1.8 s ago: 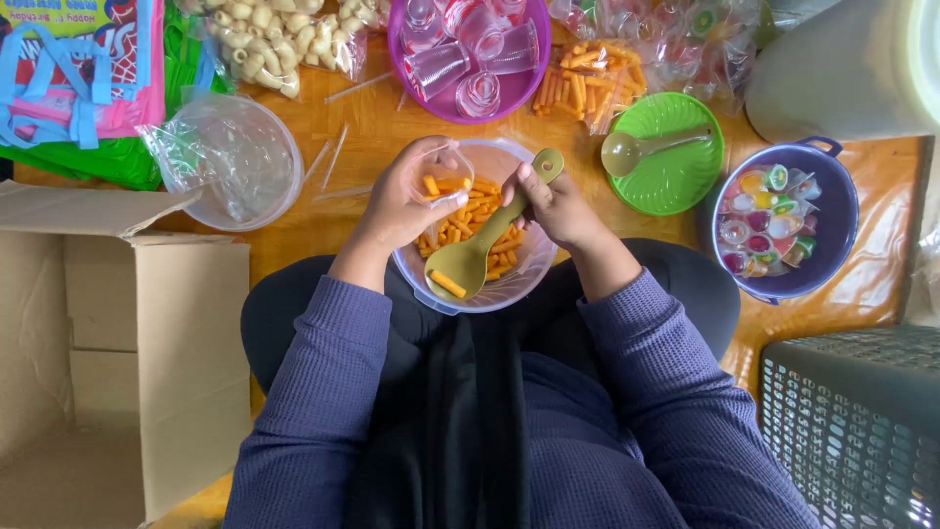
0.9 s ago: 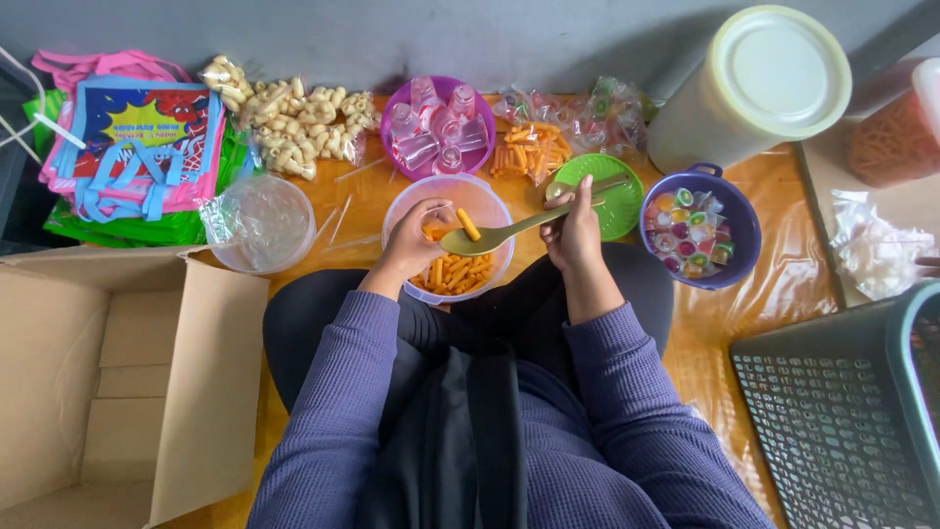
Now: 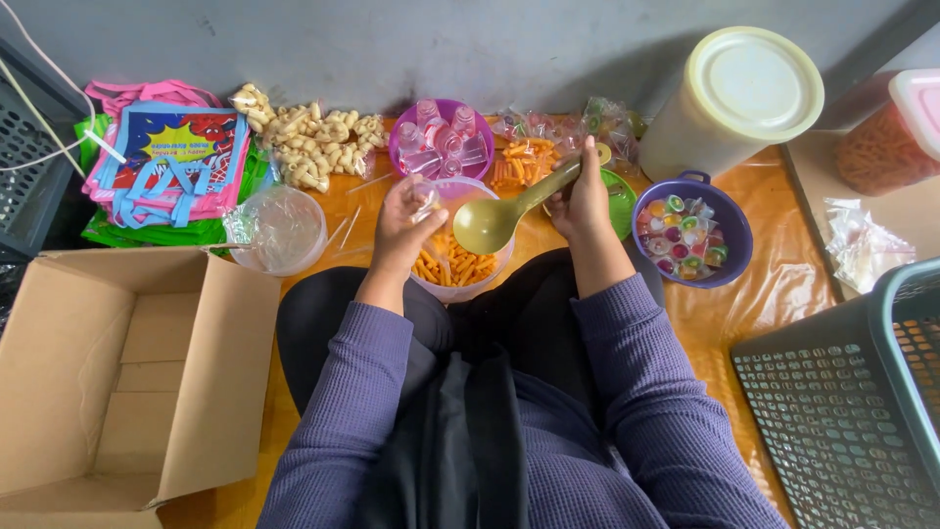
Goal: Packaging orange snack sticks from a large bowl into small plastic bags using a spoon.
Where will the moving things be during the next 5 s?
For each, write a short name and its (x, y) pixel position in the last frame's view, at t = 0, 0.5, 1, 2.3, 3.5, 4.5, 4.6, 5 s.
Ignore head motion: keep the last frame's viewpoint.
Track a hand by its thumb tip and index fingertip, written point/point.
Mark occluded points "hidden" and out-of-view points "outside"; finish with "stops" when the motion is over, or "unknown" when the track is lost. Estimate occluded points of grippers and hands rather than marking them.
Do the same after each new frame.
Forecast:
olive green plastic spoon: (520, 204) (457, 212) (446, 212) (510, 200) (497, 149) (455, 221) (451, 225) (460, 224)
small clear plastic bag of orange sticks: (427, 210) (416, 203) (405, 192) (416, 189) (437, 192) (412, 180) stops
left hand: (449, 218)/(417, 179) (436, 203)/(403, 173) (424, 191)/(396, 163) (434, 193)/(411, 167) (455, 207)/(437, 168) (432, 182)/(405, 154) stops
right hand: (594, 136)/(554, 168) (464, 211)/(462, 206) (438, 210)/(443, 211) (536, 135)/(519, 167) (524, 177)/(526, 177) (447, 213)/(451, 208) (446, 221)/(449, 216) (456, 197)/(459, 207)

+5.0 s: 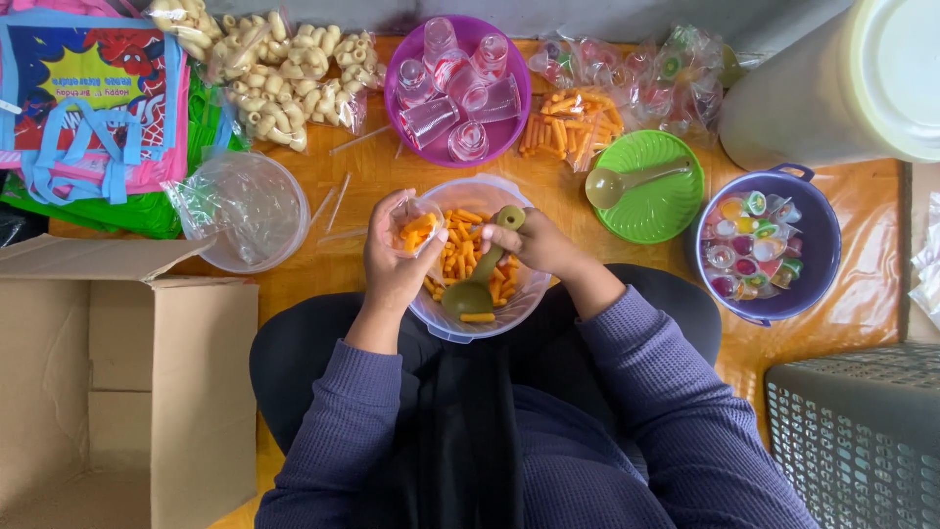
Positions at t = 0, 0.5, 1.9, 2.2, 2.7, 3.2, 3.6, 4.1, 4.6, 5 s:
olive green plastic spoon: (483, 270) (524, 245) (547, 332) (648, 340) (741, 366) (564, 316) (567, 341) (478, 260) (477, 298) (522, 301)
small clear plastic bag of orange sticks: (419, 232) (429, 231) (297, 516) outside outside (305, 399) (401, 291) (397, 297) (402, 303) (402, 309)
large translucent bowl of orange sticks: (476, 259) (476, 259) (450, 268) (466, 240) (493, 275) (444, 268) (465, 277) (469, 294) stops
left hand: (446, 238)/(407, 192) (455, 243)/(421, 190) (319, 524)/(251, 453) outside outside (313, 407)/(270, 308) (421, 293)/(388, 250) (426, 309)/(397, 266) (432, 316)/(403, 273) (428, 319)/(398, 275)
right hand: (479, 233)/(482, 245) (577, 163)/(552, 198) (530, 268)/(552, 260) (637, 231)/(668, 238) (686, 234)/(737, 196) (517, 238)/(539, 235) (533, 269)/(548, 260) (469, 269)/(470, 257) (465, 294)/(471, 297) (558, 272)/(538, 286)

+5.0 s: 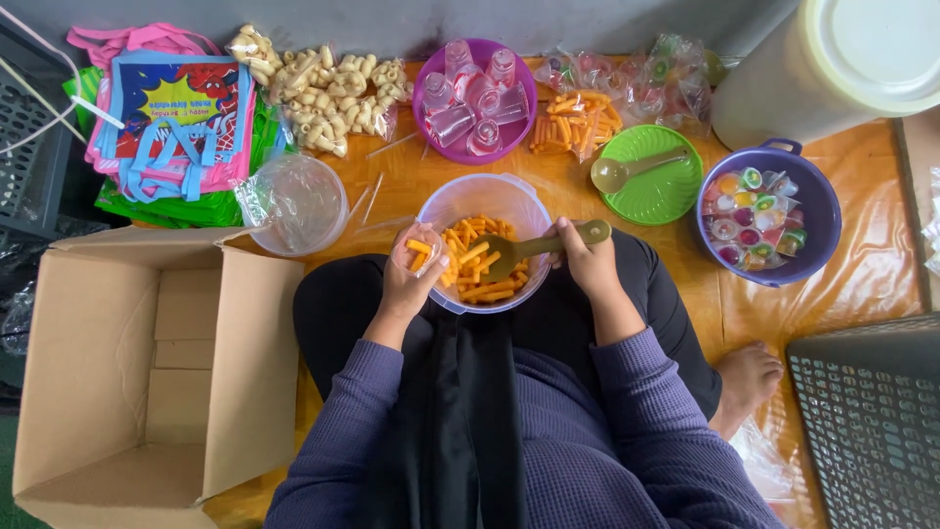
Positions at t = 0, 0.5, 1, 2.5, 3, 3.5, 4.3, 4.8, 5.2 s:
olive green plastic spoon: (532, 247) (555, 232) (554, 237) (498, 266) (510, 270) (499, 224) (538, 247) (544, 233) (501, 264)
small clear plastic bag of orange sticks: (427, 256) (456, 239) (459, 239) (454, 243) (442, 245) (428, 237) (451, 243) stops
left hand: (449, 263)/(423, 227) (472, 242)/(449, 205) (475, 242)/(451, 211) (473, 251)/(445, 213) (464, 251)/(429, 218) (454, 239)/(418, 201) (471, 246)/(441, 210) stops
right hand: (561, 218)/(545, 233) (604, 207)/(582, 220) (607, 205)/(585, 220) (494, 261)/(496, 257) (530, 242)/(527, 249) (500, 241)/(496, 232) (570, 214)/(561, 231) (569, 224)/(567, 225) (501, 268)/(505, 260)

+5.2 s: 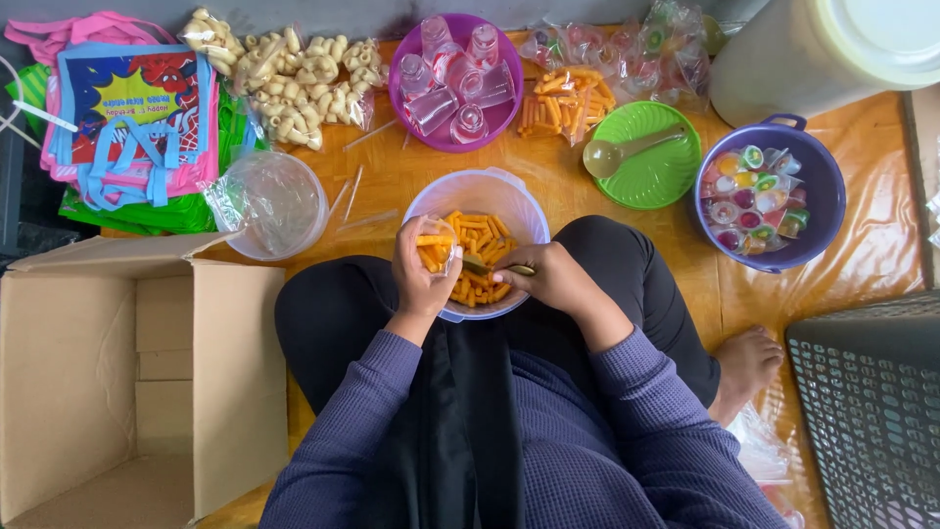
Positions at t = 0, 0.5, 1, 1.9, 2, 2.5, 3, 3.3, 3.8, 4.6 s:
olive green plastic spoon: (489, 269) (525, 259) (563, 218) (486, 261) (485, 257) (480, 266) (490, 269) (508, 265) (558, 215) (490, 256)
small clear plastic bag of orange sticks: (436, 248) (438, 248) (449, 249) (436, 241) (434, 239) (433, 244) (407, 245) (408, 241) (441, 249) (433, 254)
left hand: (458, 251)/(423, 218) (460, 252)/(426, 217) (473, 258)/(435, 215) (441, 240)/(431, 218) (438, 238)/(429, 217) (434, 240)/(427, 220) (417, 250)/(364, 208) (433, 249)/(364, 202) (467, 257)/(424, 215) (440, 245)/(441, 225)
right hand: (489, 274)/(494, 264) (567, 215)/(558, 230) (645, 214)/(618, 227) (496, 253)/(500, 253) (497, 250)/(500, 250) (490, 263)/(493, 258) (511, 249)/(512, 254) (551, 226)/(542, 238) (632, 214)/(611, 221) (505, 259)/(505, 252)

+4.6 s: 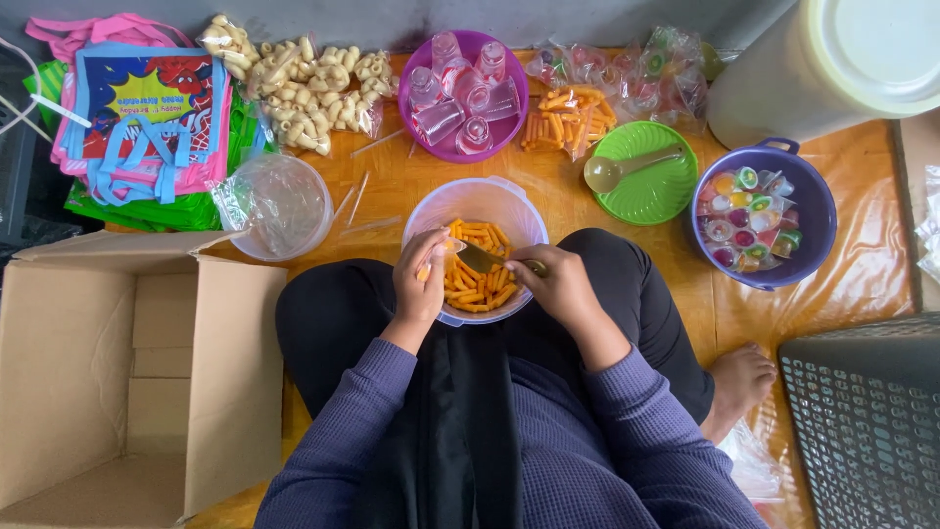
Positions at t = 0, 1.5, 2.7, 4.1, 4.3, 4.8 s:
olive green plastic spoon: (493, 260) (514, 255) (560, 250) (531, 231) (517, 259) (491, 279)
left hand: (445, 248)/(447, 229) (470, 260)/(437, 222) (473, 265)/(442, 229) (475, 268)/(441, 228) (456, 260)/(440, 230) (460, 258)/(437, 227)
right hand: (509, 264)/(509, 257) (501, 285)/(500, 279) (629, 221)/(598, 235) (591, 270)/(567, 258) (533, 256)/(537, 255) (505, 263)/(509, 262)

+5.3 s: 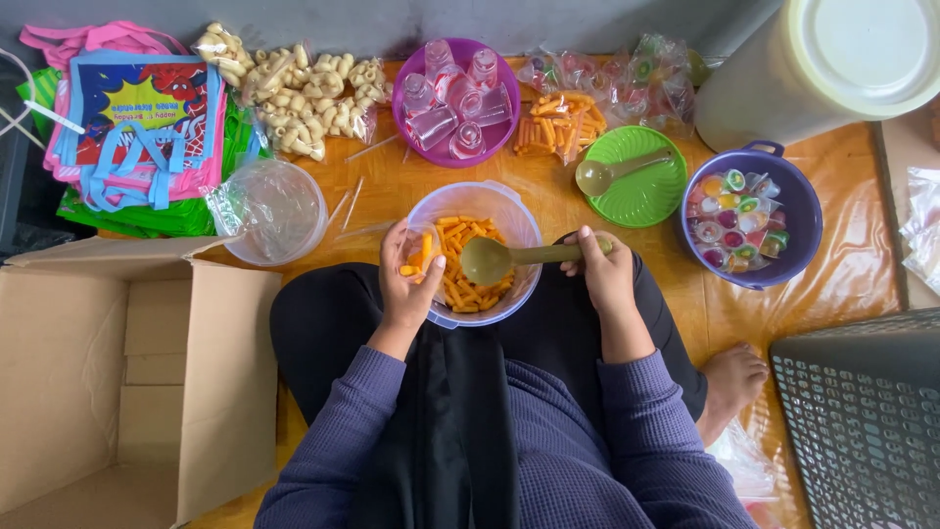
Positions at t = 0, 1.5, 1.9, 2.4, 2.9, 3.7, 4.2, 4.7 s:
olive green plastic spoon: (529, 254) (533, 245) (494, 234) (469, 239) (533, 259) (535, 242) (517, 250) (491, 269)
small clear plastic bag of orange sticks: (420, 253) (422, 259) (402, 257) (426, 255) (432, 256) (441, 256) (419, 257) (416, 252)
left hand: (441, 261)/(401, 222) (445, 269)/(402, 221) (414, 261)/(370, 220) (444, 263)/(414, 226) (448, 265)/(420, 226) (458, 261)/(429, 228) (442, 262)/(406, 228) (439, 263)/(406, 222)
right hand: (584, 227)/(569, 241) (597, 224)/(578, 235) (511, 252)/(509, 241) (474, 248)/(479, 249) (574, 231)/(560, 243) (592, 228)/(580, 236) (550, 253)/(547, 243) (512, 263)/(511, 255)

